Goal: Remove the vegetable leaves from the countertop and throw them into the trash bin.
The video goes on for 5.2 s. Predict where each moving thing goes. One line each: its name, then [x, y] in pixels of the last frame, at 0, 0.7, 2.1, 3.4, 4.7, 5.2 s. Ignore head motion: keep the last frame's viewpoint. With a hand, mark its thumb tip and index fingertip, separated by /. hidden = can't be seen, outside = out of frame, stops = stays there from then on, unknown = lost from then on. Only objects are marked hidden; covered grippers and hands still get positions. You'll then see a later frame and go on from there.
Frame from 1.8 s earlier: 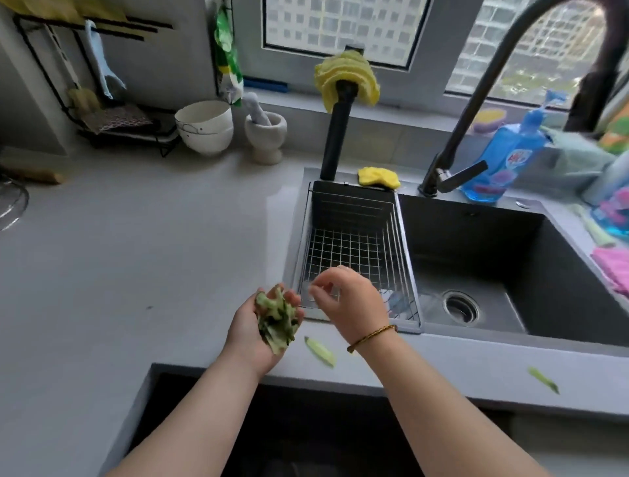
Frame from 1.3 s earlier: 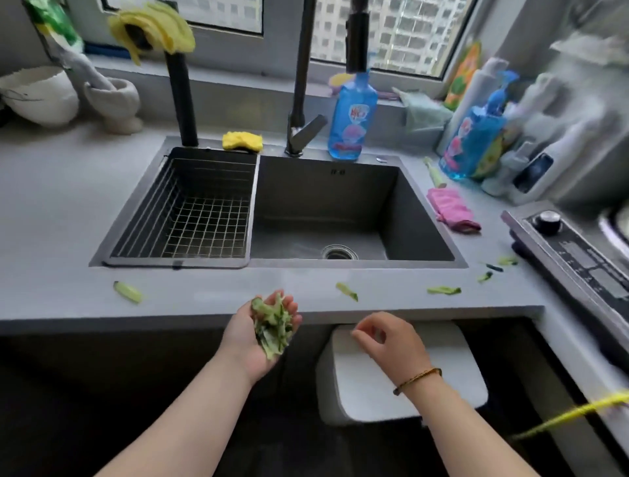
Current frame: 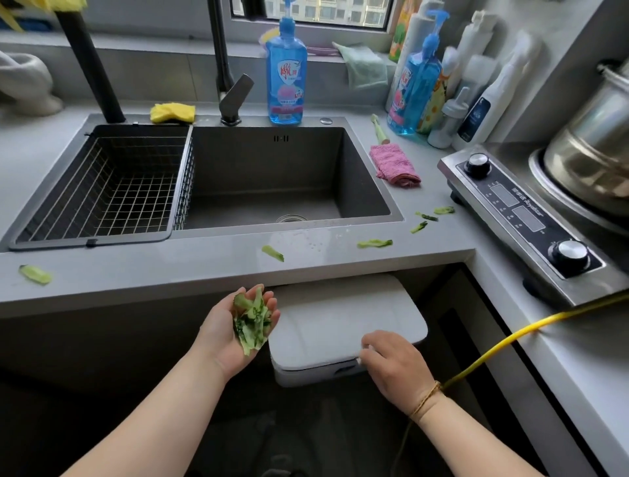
bunch of green vegetable leaves: [252, 321] [325, 332] hidden hidden hidden hidden
pale green leaf strip: [35, 274] [35, 274] [35, 274] outside [164, 232] [254, 231]
green leaf strip: [272, 253] [272, 253] [272, 253] [272, 253] [268, 250] [255, 227]
white trash bin lid: [344, 320] [338, 279] [345, 323] [351, 316] stops
left hand: [250, 288]/[266, 288] [312, 305]/[331, 311] [155, 302]/[173, 301] outside [160, 213]/[171, 211] [251, 211]/[268, 210]
right hand: [361, 355]/[362, 357] [359, 257]/[355, 251] [349, 413]/[352, 389] outside/[1, 229] [269, 241]/[276, 247] [260, 216]/[261, 215]

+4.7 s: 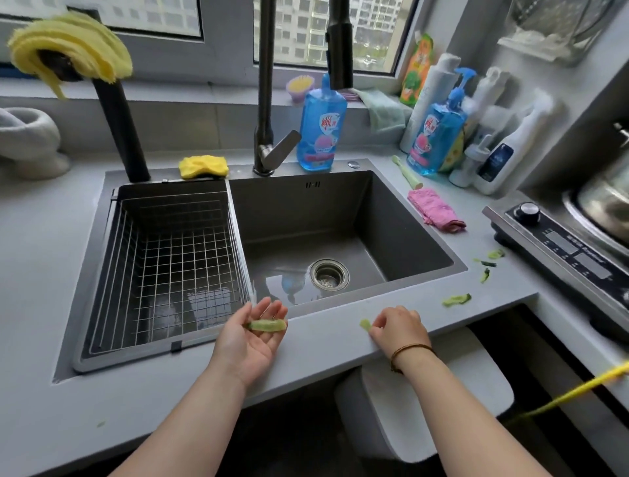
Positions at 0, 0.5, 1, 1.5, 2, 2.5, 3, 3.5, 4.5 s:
pale green leaf strip: [266, 325] [371, 311] [445, 301] [439, 290] hidden hidden hidden hidden hidden
green leaf strip: [367, 325] [368, 309] [433, 305] [427, 296] hidden hidden hidden hidden hidden
long green leaf strip: [456, 300] [456, 300] [456, 300] [456, 295] [477, 266] [449, 283] [446, 279] [435, 276] hidden
small green leaf scraps: [489, 263] [489, 263] [489, 263] [489, 263] [489, 263] [489, 263] [486, 266] [473, 262] [421, 263]
left hand: [256, 301]/[276, 300] [353, 289]/[379, 288] [413, 280]/[437, 280] [407, 272]/[430, 271] [419, 265]/[445, 267] [429, 263]/[456, 262] [429, 258]/[453, 258] [420, 253]/[444, 254] [410, 247]/[433, 248]
right hand: [370, 315]/[372, 319] [374, 298]/[368, 294] [467, 291]/[455, 279] [464, 288]/[467, 288] [474, 268]/[492, 270] [490, 269]/[480, 264] [484, 261]/[480, 258] [482, 259]/[474, 254] [425, 259]/[418, 254]

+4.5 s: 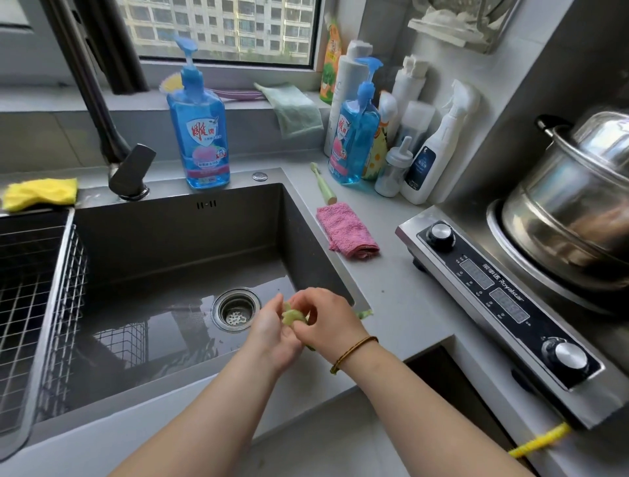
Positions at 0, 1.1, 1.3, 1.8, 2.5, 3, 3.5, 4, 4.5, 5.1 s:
small green leaf scraps: [293, 317] [256, 387] [280, 412] outside outside hidden hidden hidden hidden hidden
tiny green leaf bit: [365, 314] [318, 332] [278, 413] hidden hidden hidden hidden hidden hidden hidden
white trash bin lid: [324, 441] [324, 441] [324, 441] [324, 441] [314, 436] [302, 396] [300, 398] [316, 431] [313, 440] [304, 456]
left hand: [284, 292]/[307, 295] [228, 351]/[256, 355] [246, 374]/[284, 372] outside outside outside outside outside outside [222, 462]/[227, 431]
right hand: [291, 315]/[286, 306] [321, 323]/[316, 319] [279, 386]/[267, 378] outside outside [327, 455]/outside [327, 442]/[331, 467] outside outside [386, 375]/[383, 354]

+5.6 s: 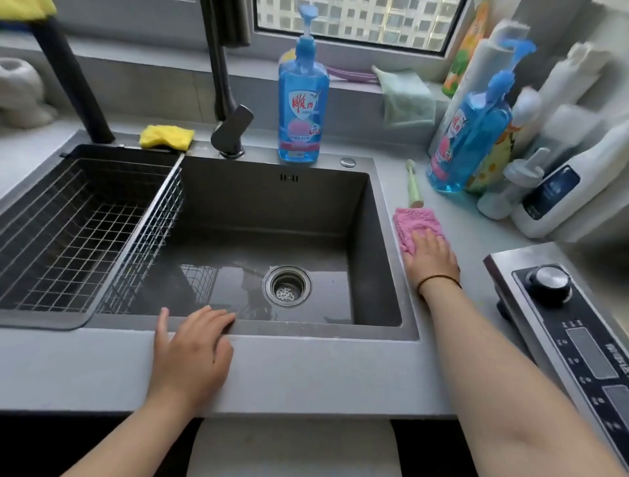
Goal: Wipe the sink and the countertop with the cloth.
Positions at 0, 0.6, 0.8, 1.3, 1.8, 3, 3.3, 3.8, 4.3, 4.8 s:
pink cloth: [418, 228] [408, 291] [405, 256] [406, 274] [318, 337] [217, 350] [440, 327] [398, 225] [376, 170] [360, 164]
left hand: [221, 334]/[231, 327] [221, 335]/[232, 327] [221, 334]/[230, 324] [223, 332]/[229, 324] [185, 331]/[199, 304] [146, 335]/[161, 314] [212, 320]/[226, 302] [248, 278]/[251, 274] [245, 272]/[238, 278] [240, 271]/[237, 274]
right hand: [404, 246]/[416, 223] [401, 301]/[424, 293] [404, 257]/[414, 236] [405, 281]/[402, 258] [314, 357]/[312, 339] [214, 395]/[213, 379] [435, 350]/[444, 321] [395, 236]/[401, 213] [373, 185]/[380, 168] [369, 178]/[362, 162]

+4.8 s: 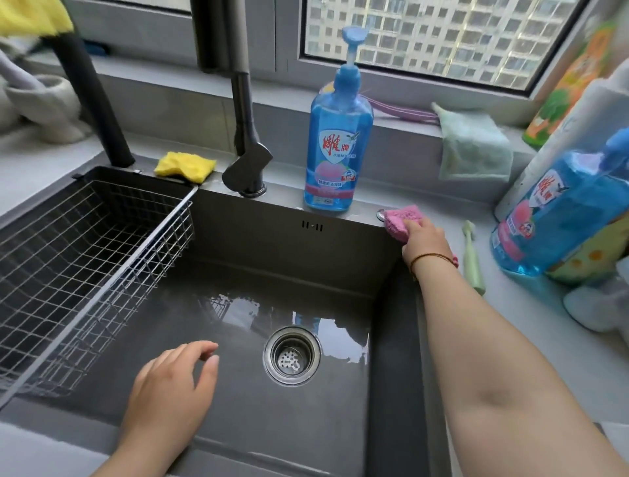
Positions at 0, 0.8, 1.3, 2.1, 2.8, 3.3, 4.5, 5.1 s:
pink cloth: [403, 222] [424, 277] [426, 229] [299, 194] [423, 254] [470, 386] outside outside
blue dish soap pump bottle: [338, 148] [338, 148] [338, 155] [322, 116] [313, 134] [312, 128] stops
left hand: [213, 363]/[215, 357] [326, 183]/[310, 140] [361, 90]/[353, 81] [338, 52]/[329, 41] [327, 80]/[298, 47] [242, 321]/[258, 307] outside outside
right hand: [412, 242]/[406, 219] [425, 291]/[430, 267] [423, 235]/[431, 220] [310, 208]/[300, 180] [429, 269]/[420, 242] [480, 413]/[471, 359] outside outside

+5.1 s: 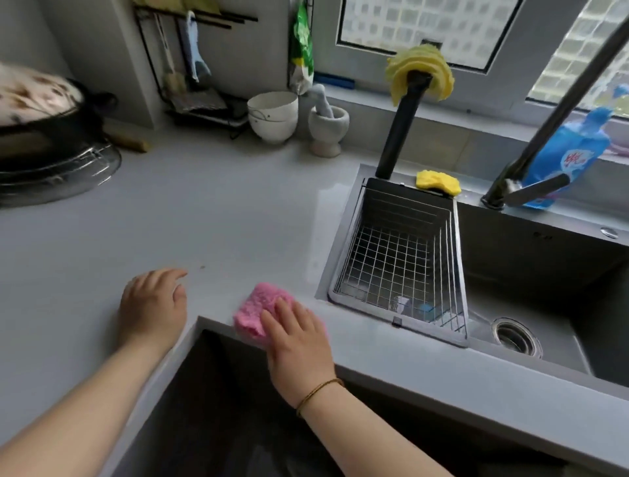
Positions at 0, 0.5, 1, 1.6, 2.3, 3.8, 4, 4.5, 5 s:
pink cloth: [263, 311] [178, 271] [296, 209] [178, 241] [152, 196] [343, 156] [343, 154] [399, 171] [482, 179]
left hand: [178, 288]/[177, 280] [150, 275]/[148, 274] [159, 277]/[157, 281] [81, 253]/[87, 245] [98, 237]/[105, 248] [268, 194]/[262, 199] [270, 195]/[263, 199] [300, 184]/[299, 194] [436, 181]/[443, 166]
right hand: [262, 383]/[261, 336] [185, 289]/[170, 265] [301, 226]/[288, 208] [194, 253]/[179, 256] [168, 199]/[153, 189] [348, 164]/[350, 153] [347, 164]/[348, 154] [408, 179]/[403, 166] [486, 188]/[478, 177]

